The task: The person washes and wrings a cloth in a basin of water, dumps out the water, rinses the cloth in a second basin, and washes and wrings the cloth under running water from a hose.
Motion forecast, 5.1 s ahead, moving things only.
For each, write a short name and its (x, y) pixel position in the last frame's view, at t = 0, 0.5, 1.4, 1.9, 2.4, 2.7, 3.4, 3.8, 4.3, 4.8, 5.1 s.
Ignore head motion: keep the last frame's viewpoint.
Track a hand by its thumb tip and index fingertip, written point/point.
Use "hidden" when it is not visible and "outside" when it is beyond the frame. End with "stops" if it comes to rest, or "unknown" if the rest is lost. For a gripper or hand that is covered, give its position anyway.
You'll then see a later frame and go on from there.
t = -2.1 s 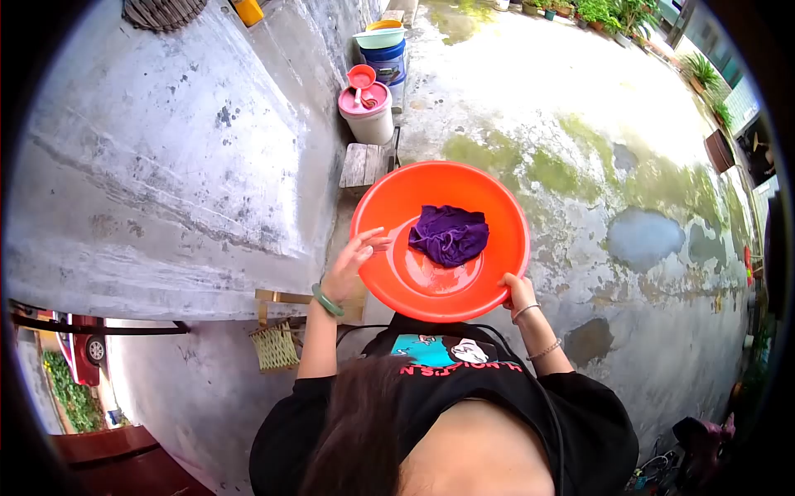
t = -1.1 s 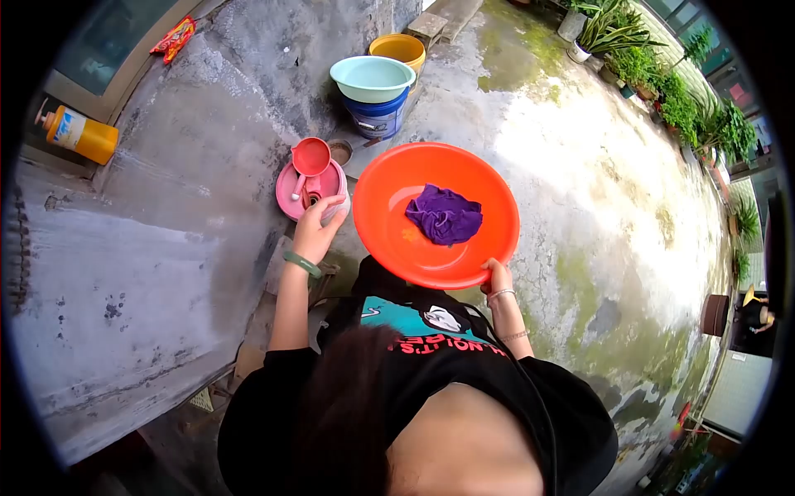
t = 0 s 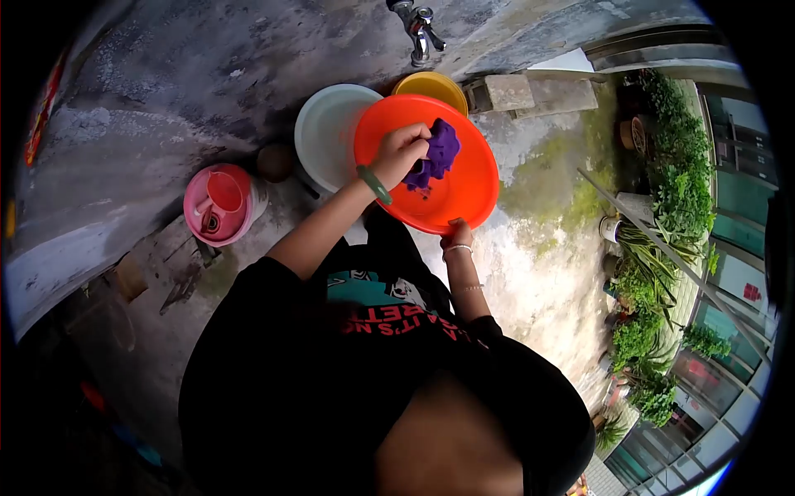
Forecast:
orange plastic basin: (426, 164) (448, 102) (437, 114) stops
purple cloth: (434, 155) (409, 82) (357, 134) (351, 131) (361, 127) (358, 130) (365, 130) (356, 134) (353, 132) (370, 119) (370, 119)
left hand: (425, 145)/(428, 147) (379, 97)/(381, 88) (354, 125)/(346, 127) (352, 134)/(350, 124) (346, 123)/(353, 127) (350, 117)/(347, 121) (347, 119)/(358, 126) (351, 123)/(353, 130) (349, 122)/(345, 118) (359, 122)/(356, 102) (361, 127)/(367, 104)
right hand: (452, 219)/(455, 222) (450, 141)/(449, 143) (352, 142)/(355, 143) (358, 140)/(365, 126) (352, 121)/(355, 126) (377, 118)/(381, 124) (341, 121)/(349, 128) (366, 121)/(370, 123) (358, 144)/(361, 139) (361, 129)/(360, 131) (361, 125)/(361, 126)

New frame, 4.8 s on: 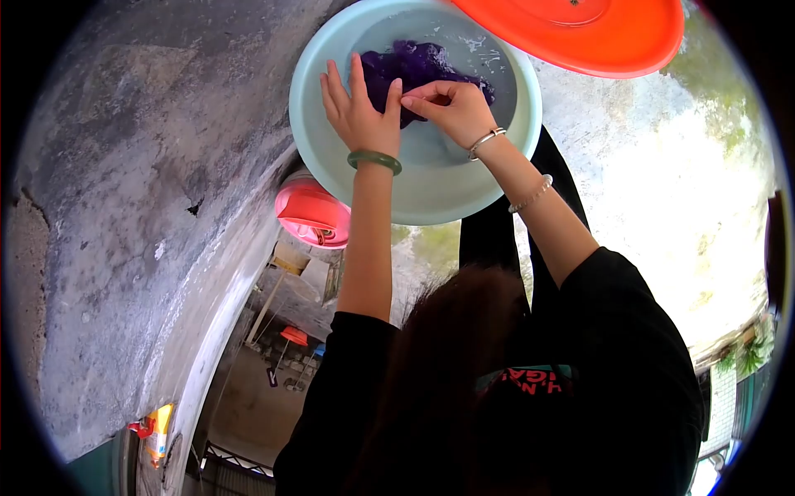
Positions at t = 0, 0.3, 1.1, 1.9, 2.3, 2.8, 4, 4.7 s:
purple cloth: (416, 71) (416, 71) (423, 83) (407, 97) (390, 104) (401, 76) (398, 105) (409, 137)
left hand: (398, 85)/(360, 56) (409, 92)/(383, 48) (420, 89)/(385, 55) (378, 105)/(395, 97) (364, 98)/(360, 97) (369, 84)/(396, 85) (361, 96)/(392, 88) (370, 117)/(384, 102)
right hand: (411, 103)/(413, 99) (403, 100)/(407, 92) (470, 62)/(466, 69) (360, 140)/(377, 139) (420, 72)/(430, 65) (371, 119)/(394, 119) (391, 124)/(388, 110) (397, 106)/(389, 107)

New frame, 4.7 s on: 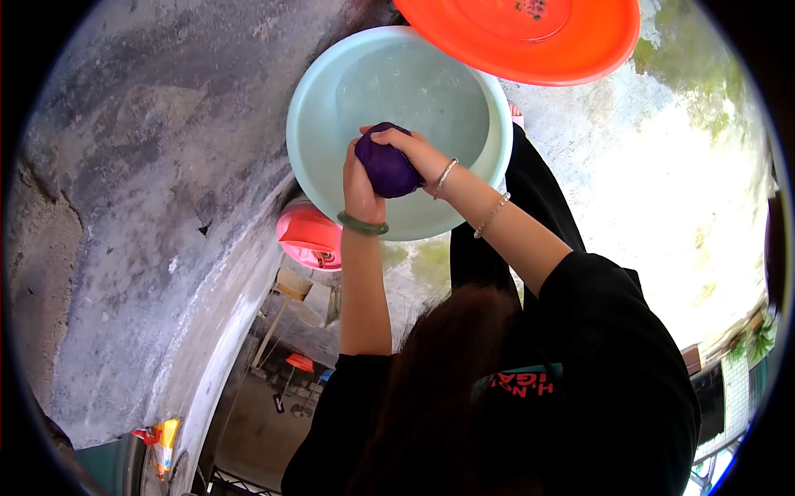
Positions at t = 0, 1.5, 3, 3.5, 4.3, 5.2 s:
purple cloth: (389, 161) (375, 171) (330, 235) (326, 286) (430, 441) (444, 453)
pale blue plastic basin: (399, 133) (399, 133) (396, 137) (383, 183) (409, 419) (409, 439)
left hand: (355, 145)/(367, 132) (385, 162)/(370, 171) (320, 207)/(318, 194) (318, 255)/(317, 244) (411, 435)/(406, 428) (433, 451)/(433, 448)
right hand: (377, 134)/(372, 136) (385, 147)/(391, 159) (486, 106)/(502, 102) (479, 142)/(491, 131) (427, 410)/(430, 389) (380, 430)/(376, 423)

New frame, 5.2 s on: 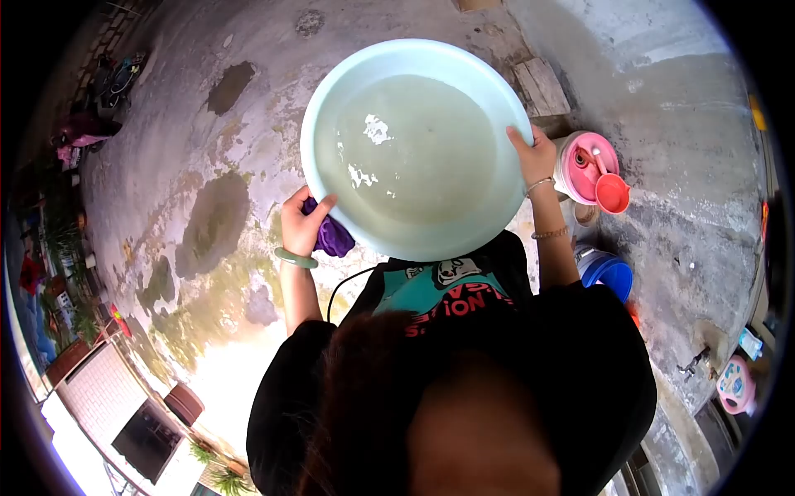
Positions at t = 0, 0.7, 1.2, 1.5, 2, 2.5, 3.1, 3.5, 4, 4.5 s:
purple cloth: (330, 234) outside outside hidden hidden hidden hidden hidden hidden hidden
pale blue plastic basin: (417, 150) outside outside hidden hidden hidden hidden hidden hidden hidden
left hand: (332, 198)/(330, 190) outside unknown
right hand: (510, 129)/(515, 127) outside unknown

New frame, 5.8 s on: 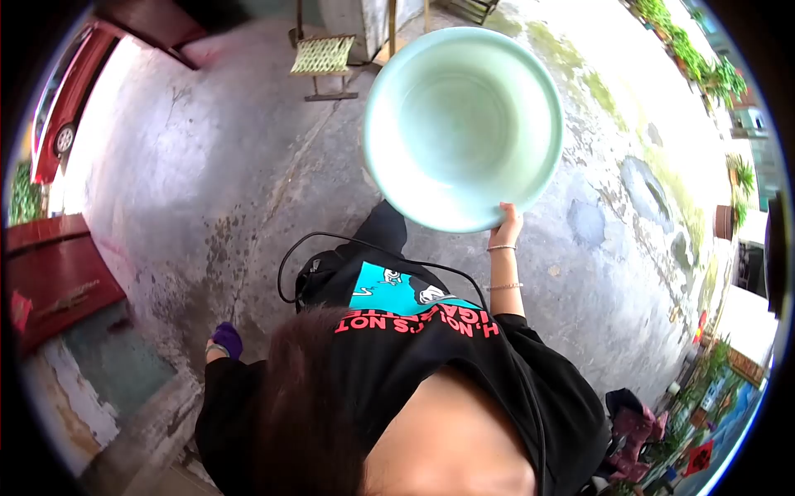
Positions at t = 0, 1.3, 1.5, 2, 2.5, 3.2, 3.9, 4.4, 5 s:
purple cloth: (226, 340) outside outside outside outside outside outside outside outside
pale blue plastic basin: (462, 129) outside outside outside outside outside stops
left hand: (221, 311)/(233, 315) outside outside outside outside outside outside outside outside
right hand: (503, 205)/(503, 199) (617, 23)/(613, 24) (623, 20)/(619, 21) outside outside outside unknown

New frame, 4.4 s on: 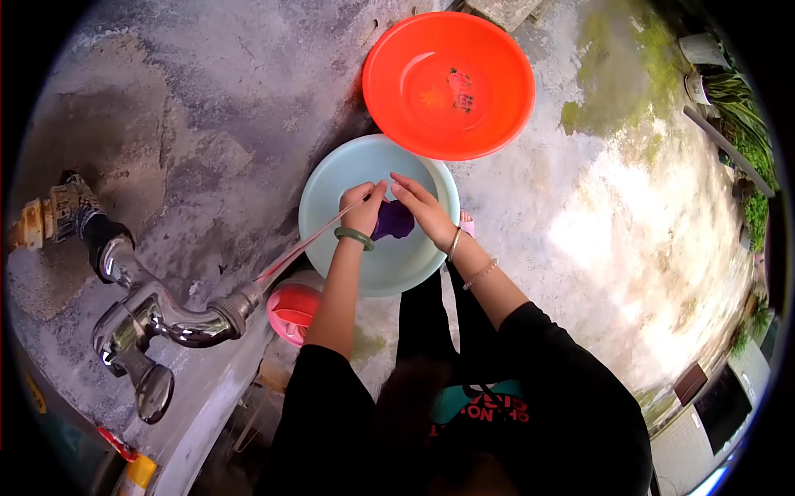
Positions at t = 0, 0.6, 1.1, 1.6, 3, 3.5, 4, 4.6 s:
purple cloth: (393, 219) (370, 188) (350, 196) (379, 189) (341, 244) (345, 240) stops
left hand: (384, 183)/(380, 202) (345, 172)/(360, 177) (334, 205)/(345, 197) (362, 181)/(361, 170) (322, 246)/(324, 229) (325, 242)/(329, 226) stops
right hand: (401, 185)/(393, 179) (364, 173)/(372, 180) (347, 161)/(353, 174) (400, 174)/(395, 182) (394, 156)/(375, 148) (413, 158)/(393, 147) (415, 165)/(391, 155) (391, 172)/(372, 170)

